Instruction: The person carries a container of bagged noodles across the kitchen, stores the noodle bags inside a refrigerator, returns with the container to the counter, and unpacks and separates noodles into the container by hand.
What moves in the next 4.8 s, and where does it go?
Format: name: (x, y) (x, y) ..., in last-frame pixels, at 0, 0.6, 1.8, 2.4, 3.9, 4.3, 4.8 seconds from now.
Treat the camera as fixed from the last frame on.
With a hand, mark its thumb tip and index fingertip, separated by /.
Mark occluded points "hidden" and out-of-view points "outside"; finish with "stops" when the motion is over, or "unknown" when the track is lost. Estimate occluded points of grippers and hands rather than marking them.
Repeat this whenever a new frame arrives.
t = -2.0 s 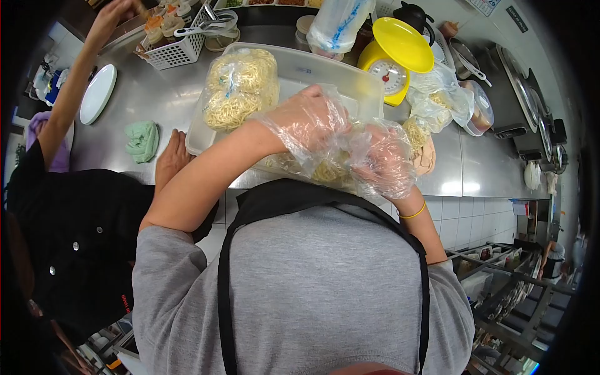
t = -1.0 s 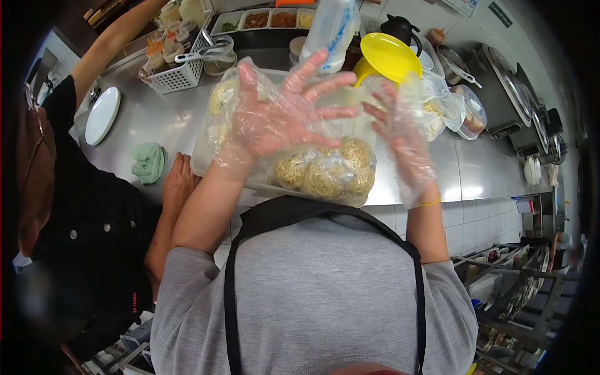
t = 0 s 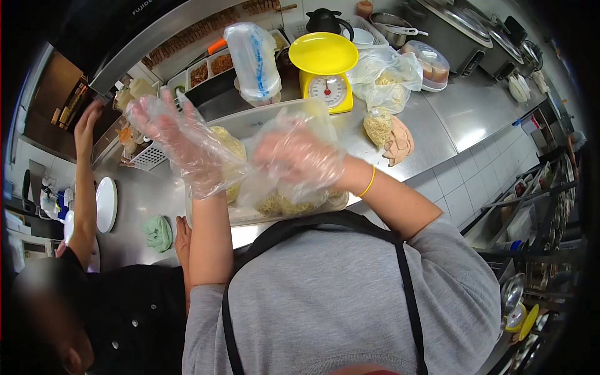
large bag of noodle portions: (225, 159) (225, 159) (225, 159) (213, 167) (220, 164) (222, 162) (210, 165)
yellow rubber band: (369, 182) (361, 139) (213, 173) (212, 162) hidden hidden hidden
left hand: (156, 120)/(140, 104) (344, 158)/(337, 148) (171, 169)/(175, 159) (175, 151)/(175, 150) (194, 165)/(195, 153) (198, 140)/(200, 138) (172, 120)/(173, 110)
right hand: (272, 175)/(259, 160) (315, 55)/(334, 33) (266, 201)/(258, 193) (237, 151)/(250, 138) (238, 124)/(234, 124) (240, 122)/(240, 129) (301, 57)/(280, 58)

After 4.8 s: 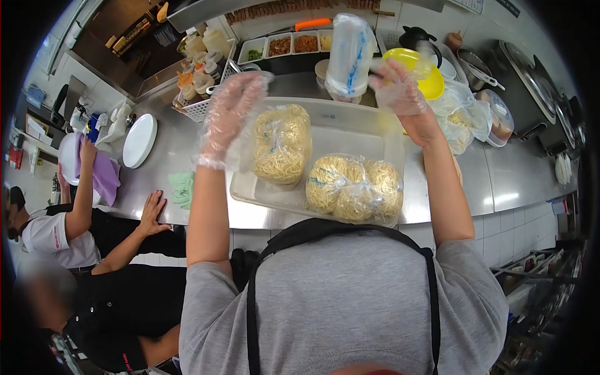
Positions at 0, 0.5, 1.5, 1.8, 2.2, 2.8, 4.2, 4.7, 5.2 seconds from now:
large bag of noodle portions: (353, 189) (353, 189) (353, 189) (353, 189) (353, 189) (353, 189) (352, 137) (349, 143) (340, 137)
left hand: (263, 86)/(264, 75) (386, 142)/(383, 123) (438, 158)/(438, 136) (414, 147)/(419, 131) (418, 176)/(432, 162) (332, 181)/(337, 145) (337, 119)/(322, 101) (245, 134)/(243, 135) (268, 178)/(263, 153)
right hand: (412, 79)/(384, 68) (418, 101)/(391, 63) (504, 152)/(478, 88) (477, 142)/(468, 85) (485, 109)/(449, 70) (448, 175)/(435, 116) (371, 100)/(375, 103) (366, 112)/(371, 91) (268, 165)/(256, 145)

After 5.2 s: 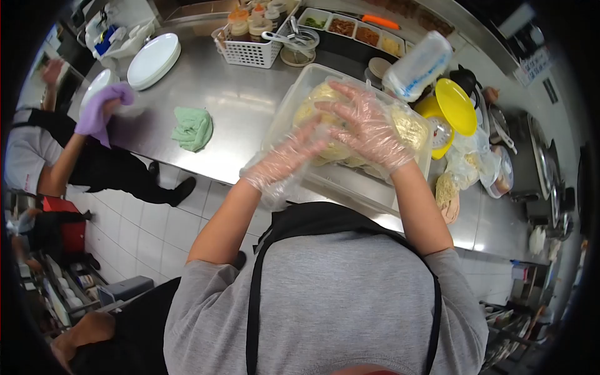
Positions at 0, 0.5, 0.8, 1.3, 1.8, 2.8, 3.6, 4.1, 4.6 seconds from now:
large bag of noodle portions: (389, 136) (389, 136) (389, 136) (389, 136) (389, 136) (389, 136) (389, 136) (389, 136) (397, 146)
left hand: (326, 146)/(316, 118) (249, 120)/(267, 110) (195, 108)/(205, 105) (210, 95)/(232, 88) (215, 93)/(246, 89) (215, 91)/(245, 89) (215, 94)/(245, 87) (205, 105)/(242, 89) (252, 100)/(297, 90)
right hand: (331, 132)/(325, 107) (343, 121)/(342, 115) (347, 123)/(349, 118) (353, 124)/(354, 120) (355, 123)/(357, 120) (284, 111)/(281, 105) (329, 177)/(325, 157) (428, 118)/(430, 117) (404, 103)/(411, 115)

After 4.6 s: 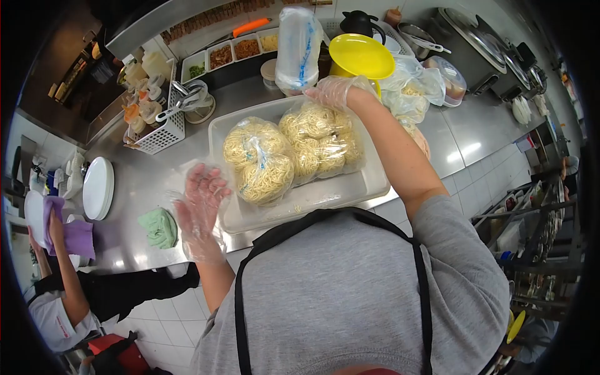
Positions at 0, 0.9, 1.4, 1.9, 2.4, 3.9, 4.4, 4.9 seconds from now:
large bag of noodle portions: (322, 139) (333, 160) (348, 145) (357, 166) (360, 155) (319, 117) (319, 118) (328, 124)
left hand: (169, 204)/(200, 164) (195, 198)/(222, 157) (203, 188)/(225, 152) (287, 180)/(255, 126) (336, 175)/(342, 123) (339, 148)/(325, 92) (334, 153)/(324, 100) (334, 157)/(317, 94)
right hand: (305, 94)/(321, 96) (321, 125)/(329, 119) (334, 145)/(335, 127) (386, 171)/(376, 131) (375, 165)/(374, 124) (332, 117)/(331, 86) (325, 112)/(324, 84) (331, 108)/(330, 71)

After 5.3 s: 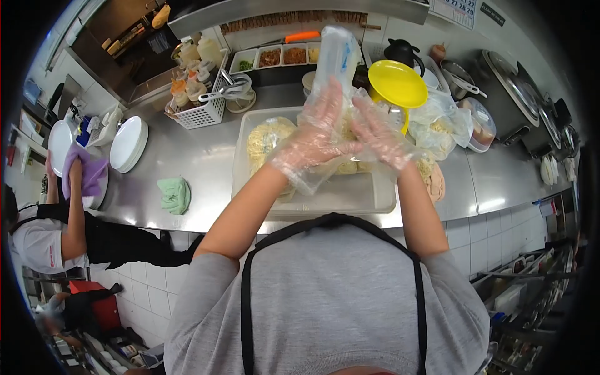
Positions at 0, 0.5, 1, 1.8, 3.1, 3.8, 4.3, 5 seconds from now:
translucent plastic container: (315, 161) (315, 161) (315, 161) (315, 161) (315, 161) (318, 171) (354, 204) (408, 219)
large bag of noodle portions: (271, 146) (271, 146) (271, 146) (271, 146) (271, 146) (271, 146) (321, 185) (405, 203)
large bag of noodle portions: (345, 136) (345, 136) (345, 136) (345, 136) (345, 136) (345, 136) (391, 188) (452, 220)
small single bag of noodles: (425, 171) (425, 171) (419, 164) (330, 193) (330, 193) (330, 193) (356, 236) (409, 253)
peach cloth: (435, 183) (435, 183) (435, 183) (435, 183) (432, 223) (441, 172) stops
left hand: (360, 153)/(343, 85) (273, 93)/(216, 54) (183, 158)/(151, 137) (212, 157)/(171, 135) (199, 162)/(169, 147) (245, 157)/(239, 152) (287, 170)/(288, 166) (369, 140)/(367, 125)
right hand: (352, 125)/(356, 102) (295, 183)/(290, 171) (415, 168)/(426, 154) (414, 136)/(413, 119) (434, 219)/(428, 211) (385, 155)/(393, 153) (422, 227)/(428, 227) (469, 254)/(472, 250)

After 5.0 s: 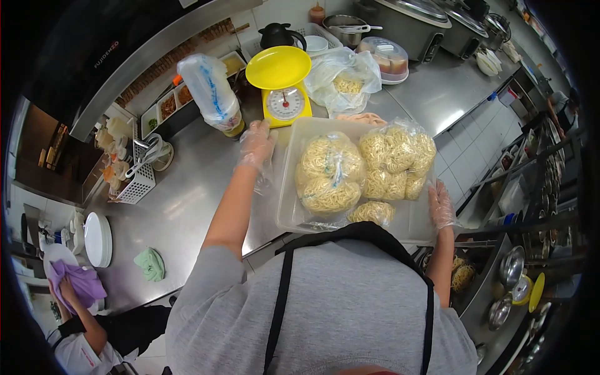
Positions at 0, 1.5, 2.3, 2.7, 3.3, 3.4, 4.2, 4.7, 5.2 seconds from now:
translucent plastic container: (356, 183) (401, 186) (449, 130) (475, 117) (511, 125) (516, 128) (525, 121) (525, 109) (524, 96)
large bag of noodle portions: (330, 174) (381, 164) (443, 109) (472, 94) (511, 108) (516, 111) (527, 108) (526, 98) (524, 87)
large bag of noodle portions: (397, 162) (425, 163) (462, 114) (486, 113) (518, 127) (522, 130) (531, 128) (529, 112) (529, 101)
small single bag of noodles: (372, 215) (399, 210) (452, 152) (475, 139) (507, 143) (512, 145) (521, 132) (523, 119) (523, 105)
left hand: (274, 134)/(267, 121) (333, 147)/(332, 144) (409, 102)/(403, 99) (446, 85)/(442, 81) (495, 96)/(494, 94) (500, 99)/(499, 98) (516, 96)/(516, 94) (517, 88)/(517, 87) (515, 79)/(515, 78)
right hand: (431, 186)/(434, 180) (456, 196)/(460, 186) (484, 133)/(485, 131) (502, 133)/(503, 132) (526, 150)/(526, 153) (529, 151)/(529, 155) (534, 144)/(533, 147) (533, 128)/(533, 130) (533, 113)/(533, 115)

